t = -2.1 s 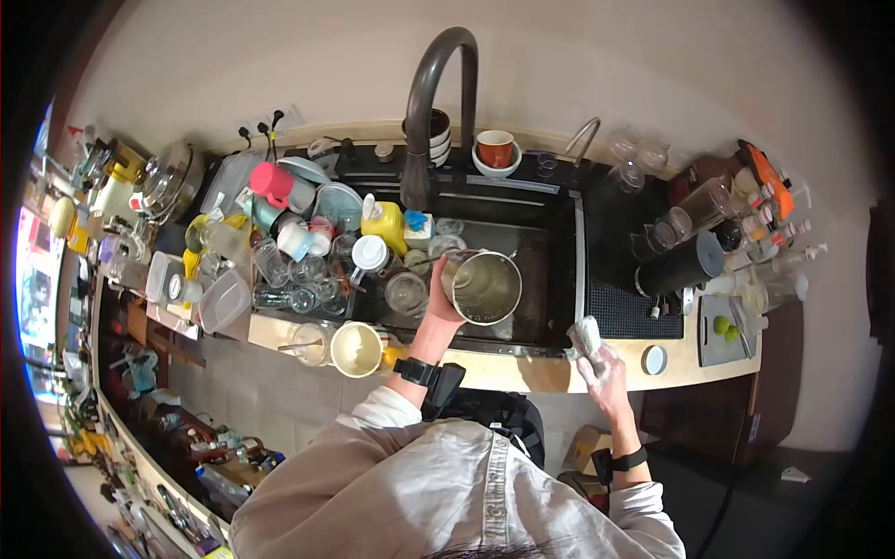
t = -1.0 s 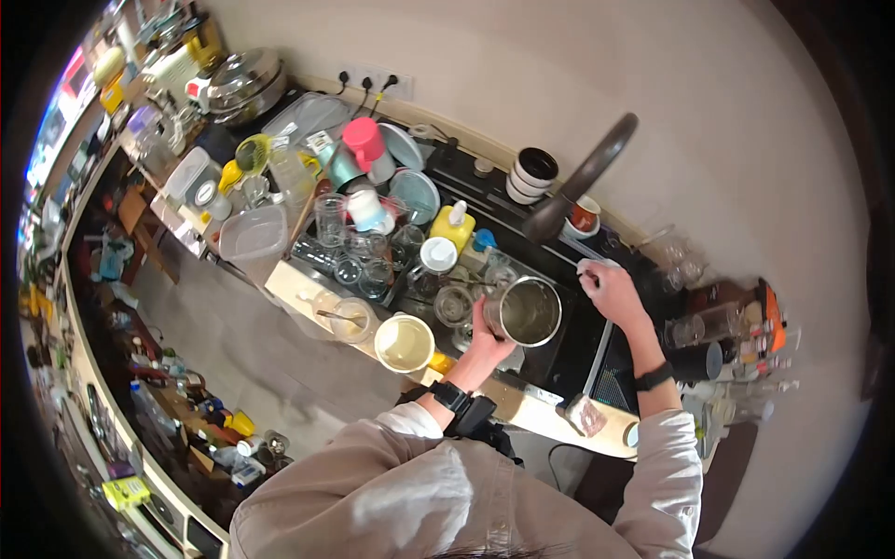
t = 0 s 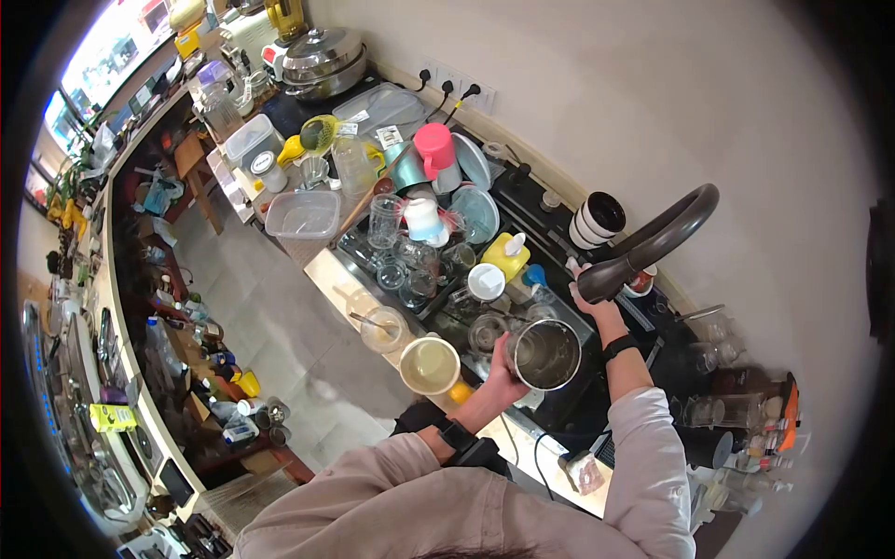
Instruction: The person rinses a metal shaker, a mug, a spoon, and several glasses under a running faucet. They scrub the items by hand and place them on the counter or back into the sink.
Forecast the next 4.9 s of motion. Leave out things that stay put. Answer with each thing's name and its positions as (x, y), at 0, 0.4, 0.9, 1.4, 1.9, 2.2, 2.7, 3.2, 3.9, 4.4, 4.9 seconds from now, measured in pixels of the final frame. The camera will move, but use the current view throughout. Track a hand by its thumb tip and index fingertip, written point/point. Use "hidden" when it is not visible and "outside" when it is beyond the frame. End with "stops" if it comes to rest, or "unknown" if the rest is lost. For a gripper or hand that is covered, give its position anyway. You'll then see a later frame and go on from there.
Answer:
stainless steel shaker tin with red logo: (541, 355) (540, 353) (537, 353) (556, 348) (580, 356) (573, 334) (589, 358) (588, 368) (599, 352) stops
left hand: (506, 331)/(538, 335) (502, 334)/(534, 337) (501, 335)/(529, 337) (519, 333)/(543, 340) (552, 329)/(570, 339) (564, 323)/(576, 337) (596, 344)/(600, 326) (594, 337)/(600, 322) (606, 370)/(596, 332) (591, 350)/(598, 333) (597, 365)/(593, 338)
right hand: (571, 284)/(572, 263) (565, 274)/(564, 271) (546, 283)/(544, 288) (602, 329)/(617, 300) (601, 353)/(594, 351) (590, 336)/(598, 330) (612, 344)/(616, 346) (601, 342)/(607, 340) (584, 321)/(587, 326) (587, 329)/(589, 334) (585, 338)/(591, 343)

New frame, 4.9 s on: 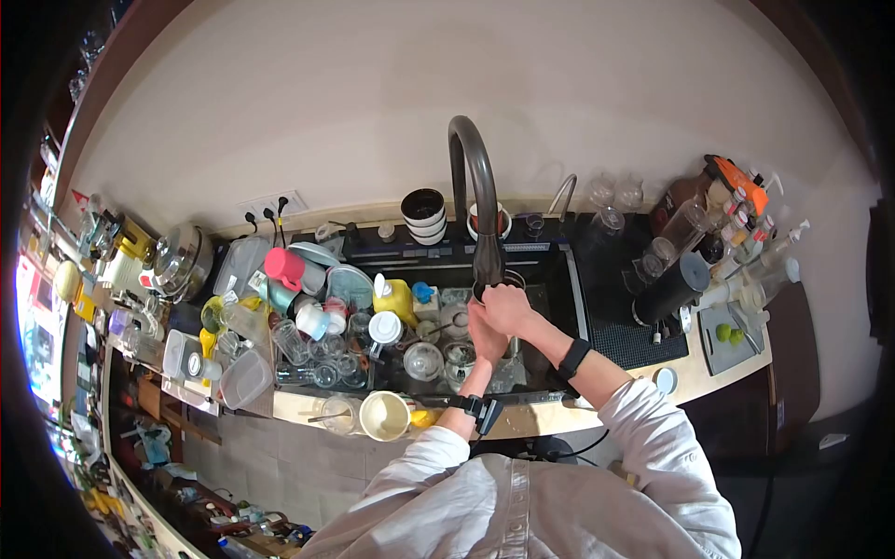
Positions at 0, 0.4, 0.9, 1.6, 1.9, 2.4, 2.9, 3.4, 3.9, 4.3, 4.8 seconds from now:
stainless steel shaker tin with red logo: (503, 299) (498, 295) (496, 295) (491, 306) (497, 315) (506, 327) (503, 327) (488, 325) (466, 309) (466, 302) (500, 298)
left hand: (511, 313)/(488, 298) (509, 306)/(480, 291) (508, 311)/(478, 293) (513, 311)/(475, 294) (509, 309)/(485, 293) (485, 290)/(467, 297) (489, 298)/(472, 308) (472, 288)/(458, 290) (450, 280)/(426, 287) (443, 280)/(424, 282) (494, 289)/(483, 297)
right hand: (476, 305)/(488, 303) (465, 297)/(478, 303) (479, 306)/(486, 310) (485, 305)/(497, 302) (502, 285)/(508, 262) (494, 335)/(518, 293) (495, 346)/(510, 293) (485, 280)/(488, 285) (471, 288)/(472, 277) (493, 301)/(489, 310) (508, 339)/(540, 307)

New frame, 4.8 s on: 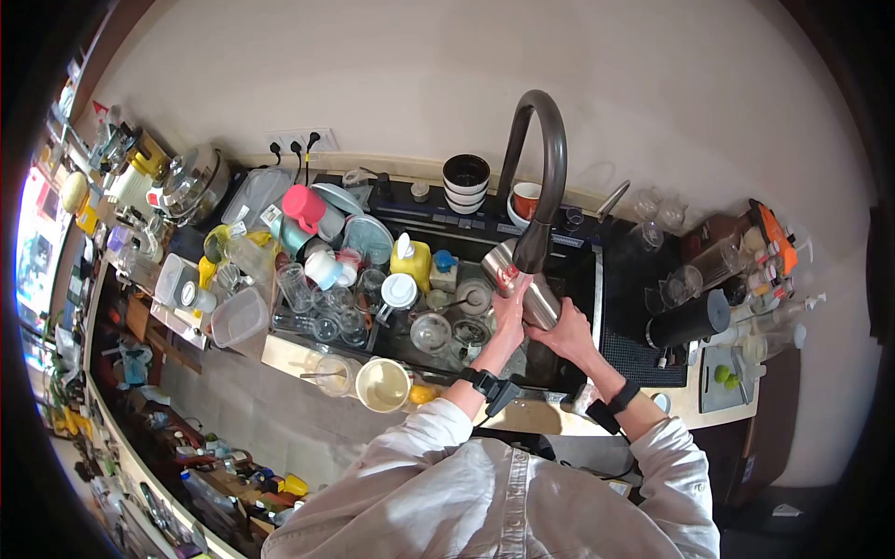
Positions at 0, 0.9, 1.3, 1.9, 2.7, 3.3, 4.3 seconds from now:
stainless steel shaker tin with red logo: (526, 286) (507, 287) (514, 300) (510, 287) (505, 291) (497, 290) (507, 294)
left hand: (523, 276)/(507, 280) (522, 289)/(511, 286) (536, 316)/(502, 281) (529, 306)/(492, 272) (521, 312)/(492, 270) (516, 311)/(481, 270) (523, 317)/(494, 267)
right hand: (527, 332)/(564, 305) (523, 309)/(538, 285) (525, 274)/(532, 269) (509, 293)/(513, 293) (544, 290)/(544, 279) (532, 277)/(534, 282) (508, 280)/(506, 274)

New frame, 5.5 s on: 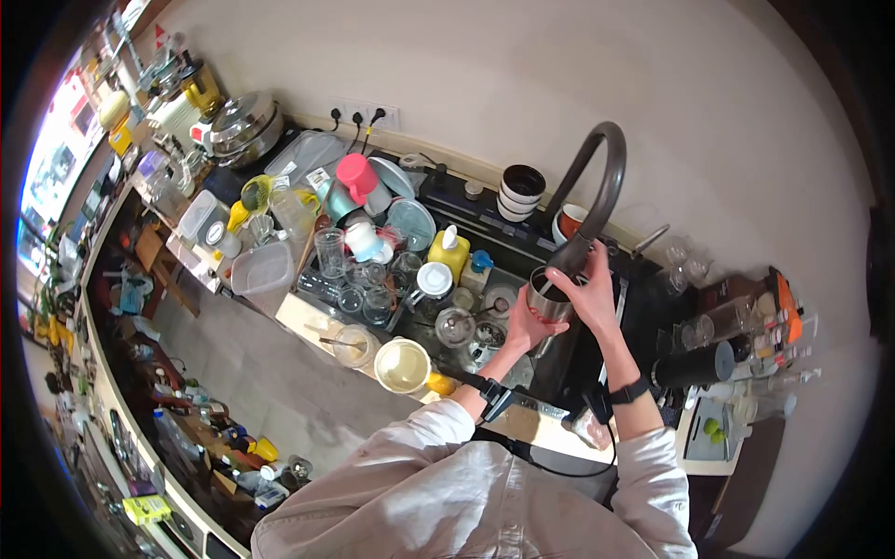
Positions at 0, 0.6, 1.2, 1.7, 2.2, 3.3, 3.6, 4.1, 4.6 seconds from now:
stainless steel shaker tin with red logo: (548, 305) (559, 311) (559, 324) (565, 322) (558, 303) (562, 325) (562, 319) (568, 330) (559, 321)
dark gray gooseneck faucet: (610, 184) (637, 190) stops
left hand: (566, 326)/(535, 287) (568, 339)/(548, 290) (566, 350)/(551, 295) (568, 345)/(563, 293) (575, 327)/(550, 289) (564, 308)/(555, 302) (569, 308)/(561, 303) (565, 296)/(552, 306) (581, 324)/(553, 294)
right hand: (552, 272)/(579, 241) (580, 298)/(586, 295) (558, 325)/(555, 324) (546, 322)/(539, 322) (580, 316)/(583, 304) (573, 309)/(554, 316) (564, 299)/(542, 300) (575, 314)/(556, 325) (541, 353)/(566, 335)

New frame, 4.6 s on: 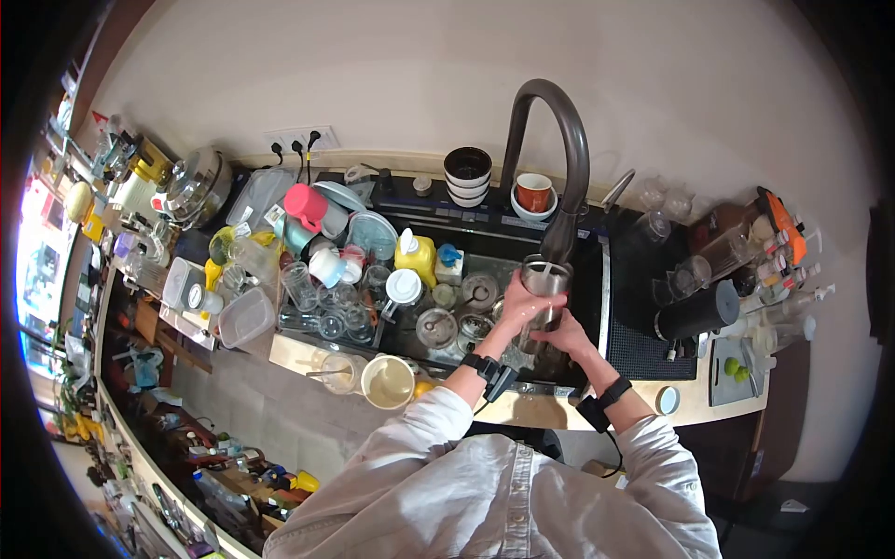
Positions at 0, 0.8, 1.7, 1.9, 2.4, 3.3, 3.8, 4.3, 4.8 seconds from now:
stainless steel shaker tin with red logo: (541, 298) (534, 290) (543, 288) (541, 282) (554, 312) (544, 302) (536, 290) (538, 313) (537, 318)
left hand: (561, 298)/(527, 272) (549, 309)/(516, 258) (560, 313)/(528, 262) (559, 303)/(527, 264) (528, 272)/(521, 274) (557, 297)/(530, 280) (547, 315)/(520, 265) (548, 339)/(531, 283) (548, 342)/(533, 283)
right hand: (530, 334)/(555, 309) (522, 287)/(519, 294) (563, 276)/(560, 271) (578, 274)/(576, 266) (553, 349)/(578, 317) (532, 339)/(548, 318) (556, 312)/(563, 264) (556, 328)/(564, 284) (534, 290)/(542, 278)

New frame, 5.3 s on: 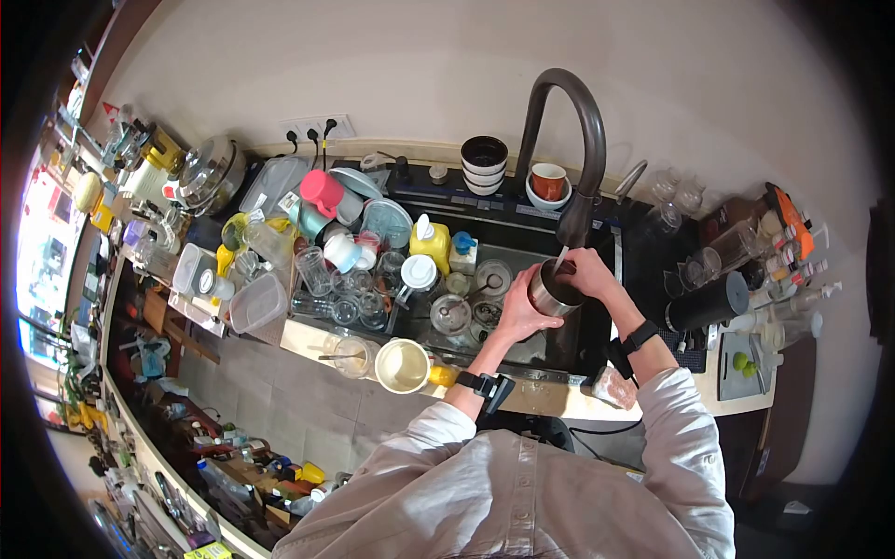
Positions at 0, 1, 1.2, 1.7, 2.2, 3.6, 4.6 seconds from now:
stainless steel shaker tin with red logo: (552, 296) (551, 283) (559, 284) (559, 289) (555, 277) (583, 309) (651, 280)
left hand: (559, 321)/(542, 265) (564, 308)/(538, 257) (569, 310)/(548, 256) (563, 315)/(547, 259) (571, 291)/(541, 259) (548, 280)/(556, 287) (502, 315)/(486, 304)
right hand: (559, 280)/(558, 265) (556, 267)/(559, 264) (552, 288)/(548, 282) (533, 306)/(525, 299) (580, 293)/(589, 264) (610, 323)/(620, 289) (658, 271)/(659, 234)

